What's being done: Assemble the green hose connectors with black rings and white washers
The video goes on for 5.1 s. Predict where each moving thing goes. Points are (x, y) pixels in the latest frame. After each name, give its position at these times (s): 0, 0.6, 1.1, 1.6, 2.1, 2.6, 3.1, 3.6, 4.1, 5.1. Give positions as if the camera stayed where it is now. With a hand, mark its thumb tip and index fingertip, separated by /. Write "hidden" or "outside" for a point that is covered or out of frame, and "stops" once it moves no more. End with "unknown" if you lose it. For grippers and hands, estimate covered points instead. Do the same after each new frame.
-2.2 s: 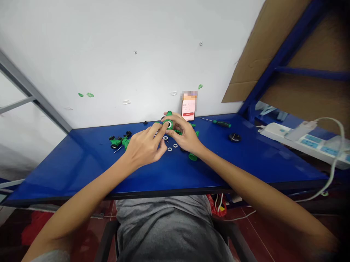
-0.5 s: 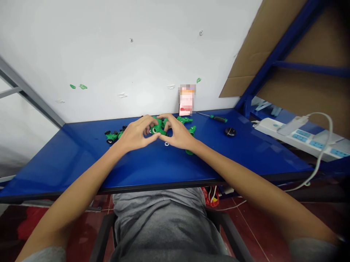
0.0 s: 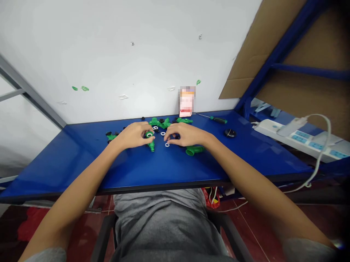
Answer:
green hose connector: (150, 141) (153, 140) (158, 142) stops
white washer: (167, 145) (164, 138) (163, 130) (162, 129) (153, 125) (142, 120) (145, 121) (153, 124) (159, 129) (159, 128)
black ring cap: hidden hidden hidden hidden hidden hidden hidden (171, 127) (164, 129) (159, 128)
left hand: (152, 138)/(152, 137) (158, 141)/(155, 136) (162, 143)/(159, 136) (161, 133)/(161, 129) (155, 125)/(153, 125) (144, 123)/(145, 118) (147, 122)/(148, 121) (155, 127)/(155, 124) (162, 132)/(160, 128) (161, 132)/(161, 128)
right hand: (168, 142)/(165, 143) (163, 140)/(164, 139) (164, 132)/(165, 133) (162, 130)/(163, 130) (159, 135)/(159, 130) (169, 128)/(167, 130) (175, 141)/(173, 138) (171, 128)/(168, 126) (162, 128)/(164, 126) (161, 128)/(158, 124)

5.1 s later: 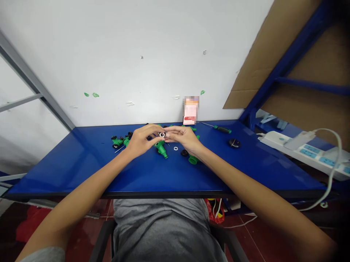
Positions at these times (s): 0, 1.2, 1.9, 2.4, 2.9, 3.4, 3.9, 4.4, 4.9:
right hand: (165, 135)/(162, 130) (164, 135)/(164, 129) (163, 140)/(163, 132) (162, 140)/(162, 131) (162, 138)/(163, 130) (159, 141)/(161, 133) (163, 136)/(162, 131) (165, 136)/(161, 132) (163, 134)/(161, 131)

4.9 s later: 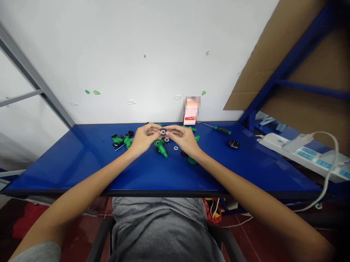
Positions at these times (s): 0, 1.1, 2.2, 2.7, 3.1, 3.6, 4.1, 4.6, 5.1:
black ring cap: (163, 133) (166, 134) (167, 135) (164, 136) (160, 138) (160, 139) (162, 141) (161, 139) (164, 138)
left hand: (163, 133)/(162, 130) (165, 138)/(165, 133) (167, 139)/(170, 128) (166, 139)/(168, 132) (162, 137)/(158, 139) (161, 137)/(157, 140) (166, 143)/(169, 139) (165, 138)/(160, 139) (166, 141)/(166, 136)
right hand: (164, 133)/(162, 130) (164, 135)/(164, 132) (166, 133)/(166, 128) (164, 136)/(164, 130) (160, 138)/(159, 135) (159, 141)/(159, 138) (161, 143)/(162, 140) (161, 139)/(158, 136) (164, 141)/(161, 136)

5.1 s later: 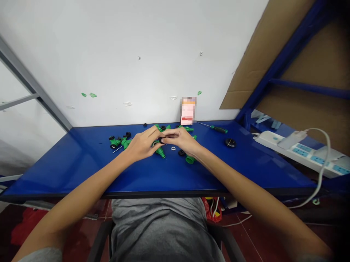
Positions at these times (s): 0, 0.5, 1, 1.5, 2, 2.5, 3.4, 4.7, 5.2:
green hose connector: (160, 151) (160, 151) (160, 151) (160, 151) (160, 151) (160, 146) (164, 138) (164, 134) (167, 132)
black ring cap: (161, 139) (159, 137) (159, 135) (160, 133) (152, 126) (154, 127) (155, 129) stops
left hand: (162, 142)/(163, 136) (159, 138)/(159, 135) (161, 137)/(162, 131) (163, 137)/(164, 130) (152, 131)/(153, 124) (156, 132)/(156, 125) (157, 134)/(158, 126) (159, 134)/(159, 127) (161, 136)/(157, 129)
right hand: (160, 142)/(157, 137) (159, 137)/(153, 134) (159, 137)/(152, 129) (162, 135)/(156, 129) (158, 143)/(157, 137) (159, 152)/(157, 141) (164, 144)/(160, 131) (164, 142)/(162, 127) (165, 136)/(163, 121)

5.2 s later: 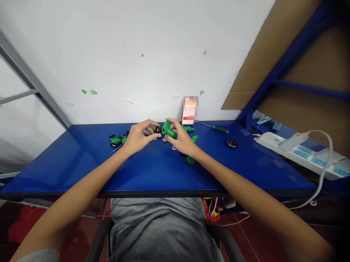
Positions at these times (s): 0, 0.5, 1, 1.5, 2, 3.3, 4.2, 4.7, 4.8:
green hose connector: (169, 131) (167, 133) (170, 134) (169, 136) (170, 135) (169, 136) (169, 136) (169, 137) (166, 142)
black ring cap: (158, 130) (157, 130) (160, 133) (159, 133) (161, 134) (159, 134) (159, 134) (160, 136) (156, 141)
left hand: (163, 135)/(159, 128) (162, 136)/(158, 129) (162, 138)/(162, 134) (162, 138)/(163, 130) (161, 133)/(162, 130) (163, 138)/(160, 133) (162, 138)/(160, 133) (155, 138)/(161, 137) (154, 137)/(161, 140)
right hand: (166, 135)/(164, 120) (165, 137)/(161, 125) (164, 137)/(159, 129) (164, 139)/(158, 132) (164, 137)/(158, 131) (161, 139)/(159, 132) (161, 138)/(158, 131) (161, 141)/(157, 133) (158, 145)/(154, 141)

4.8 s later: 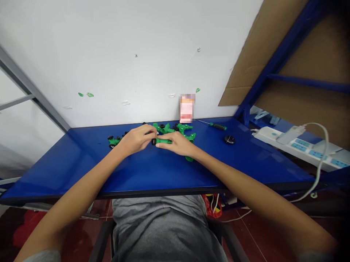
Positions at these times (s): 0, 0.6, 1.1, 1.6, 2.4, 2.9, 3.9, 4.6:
green hose connector: (164, 141) (161, 137) (161, 140) (162, 142) (162, 139) (155, 134) (123, 131) (122, 132)
left hand: (152, 137)/(159, 140) (157, 140)/(160, 132) (158, 142)/(155, 139) (161, 141)/(156, 140) (159, 141)/(164, 134) (158, 129)/(156, 133) (125, 127)/(122, 131) (150, 136)/(153, 137)
right hand: (156, 145)/(153, 141) (162, 132)/(157, 132) (164, 134)/(160, 132) (164, 134)/(161, 135) (165, 128)/(161, 134) (166, 122)/(163, 134) (165, 137)/(161, 138) (168, 131)/(165, 133)

